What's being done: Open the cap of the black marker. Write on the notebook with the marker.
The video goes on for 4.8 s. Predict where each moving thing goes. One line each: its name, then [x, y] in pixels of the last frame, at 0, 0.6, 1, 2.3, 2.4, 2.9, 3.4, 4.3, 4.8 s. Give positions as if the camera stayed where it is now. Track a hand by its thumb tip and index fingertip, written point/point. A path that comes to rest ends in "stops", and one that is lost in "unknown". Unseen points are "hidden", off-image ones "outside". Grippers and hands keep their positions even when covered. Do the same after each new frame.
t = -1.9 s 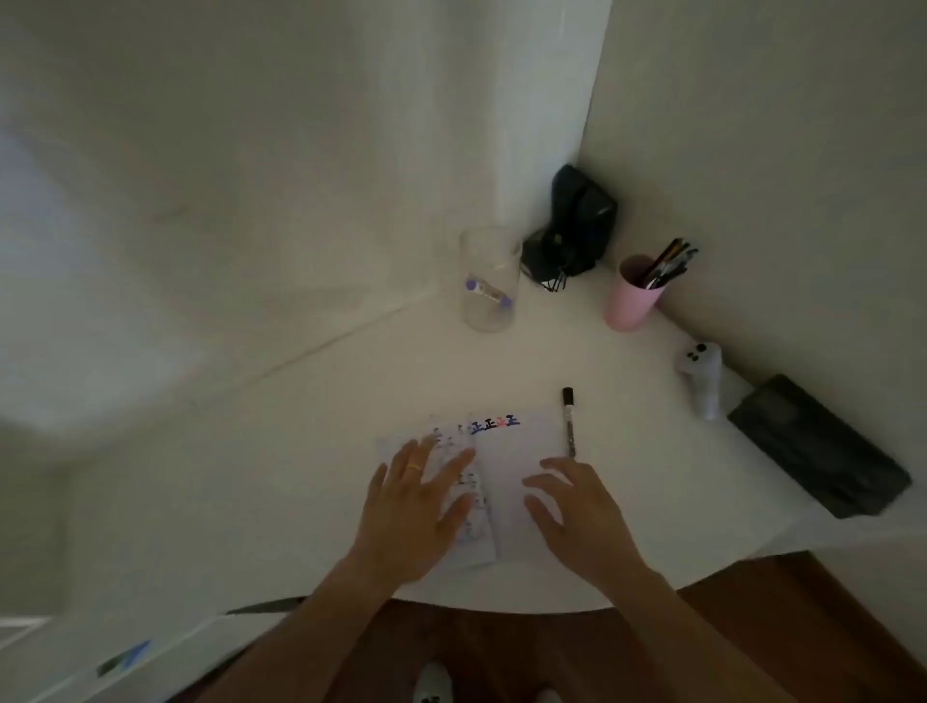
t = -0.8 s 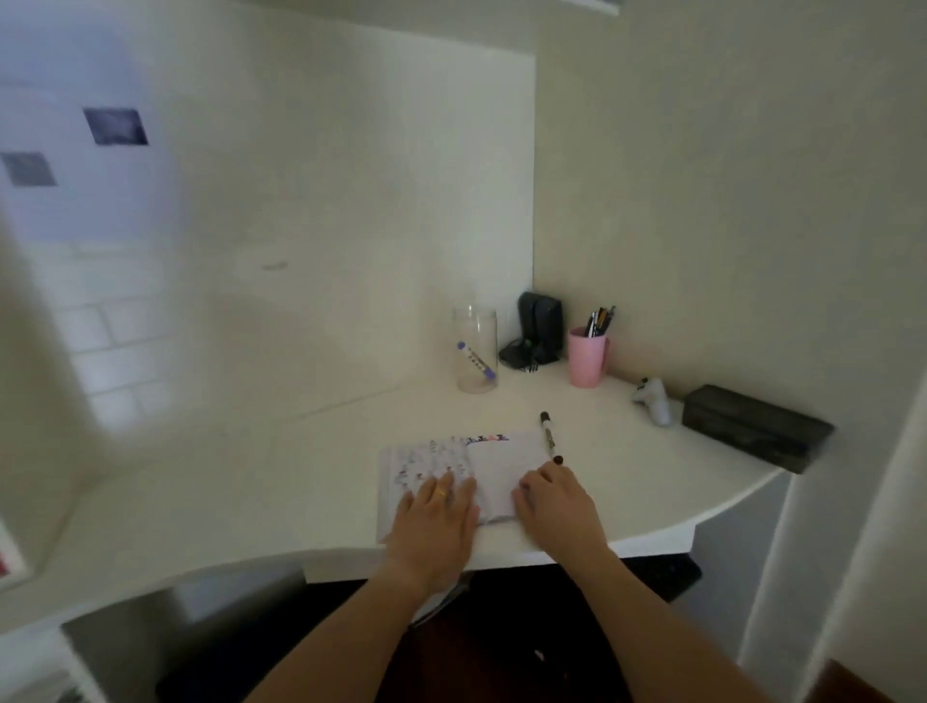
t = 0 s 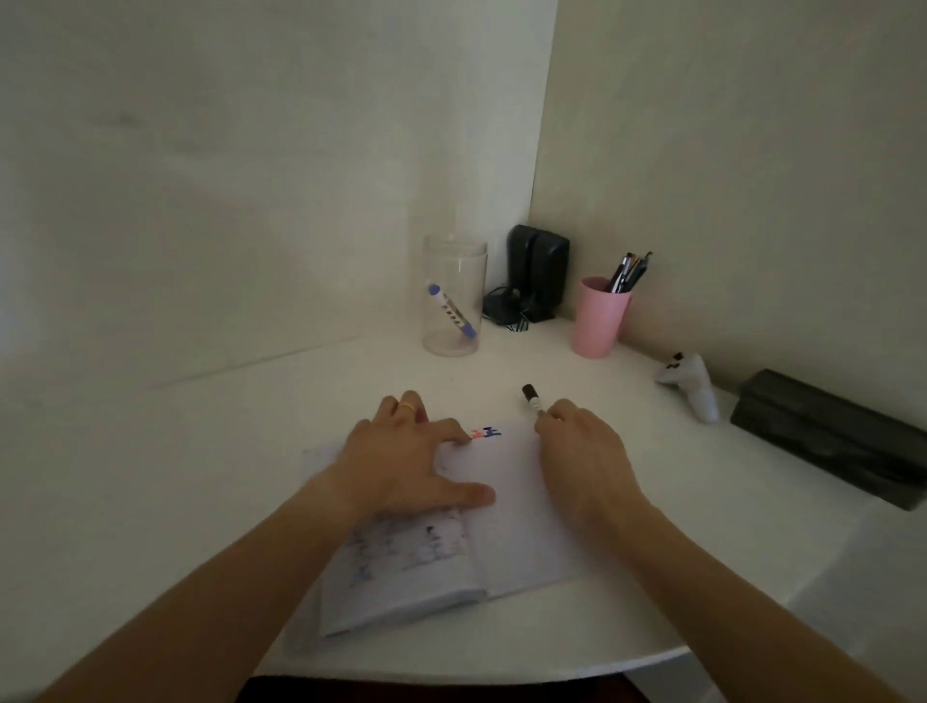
black whiteboard marker: [539, 407] [502, 371] [528, 371] [563, 359] [569, 384] [563, 396] stops
black marker cap: [530, 393] [448, 385] [473, 396] [424, 379] [436, 398] [444, 405] stops
left hand: [491, 496]/[466, 438] [462, 381]/[458, 367] [485, 387]/[477, 407] [445, 370]/[414, 399] [468, 426]/[434, 415] [478, 449]/[445, 421] stops
right hand: [560, 435]/[545, 423] [507, 368]/[506, 356] [508, 359]/[489, 380] [537, 357]/[519, 368] [542, 382]/[530, 389] [526, 408]/[523, 412] [526, 411]/[524, 416] [525, 416]/[522, 418] [520, 420]/[518, 423]

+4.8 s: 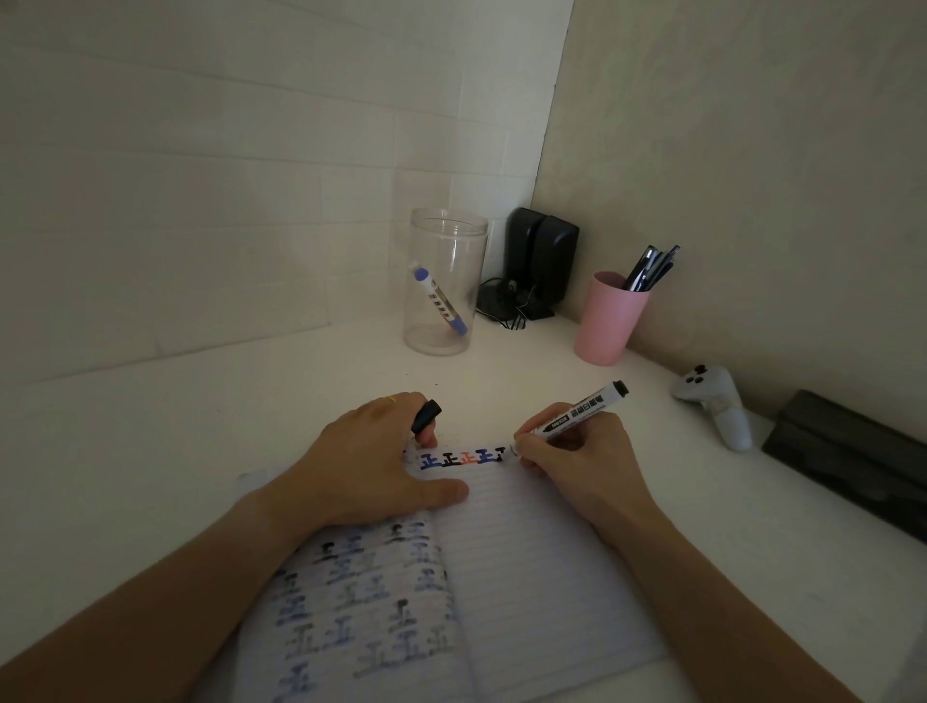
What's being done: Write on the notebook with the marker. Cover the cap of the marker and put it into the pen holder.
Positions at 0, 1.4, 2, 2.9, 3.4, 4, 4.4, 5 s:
black whiteboard marker: [566, 419] [520, 381] [511, 383] [482, 404] [476, 402] [490, 222] [455, 246] [450, 298]
black marker cap: [426, 416] [415, 395] [420, 393] [419, 397] [418, 393] [438, 228] [453, 287] [443, 341]
left hand: [469, 483]/[430, 443] [423, 397]/[427, 388] [421, 398]/[431, 382] [407, 368]/[400, 416] [416, 361]/[398, 412] [369, 354]/[361, 349] [367, 359]/[357, 355] [374, 368]/[364, 359]
right hand: [524, 444]/[522, 447] [516, 377]/[504, 372] [503, 382]/[489, 372] [496, 380]/[483, 400] [484, 390]/[483, 403] [517, 216]/[548, 205] [462, 191]/[459, 179] [445, 260]/[454, 252]

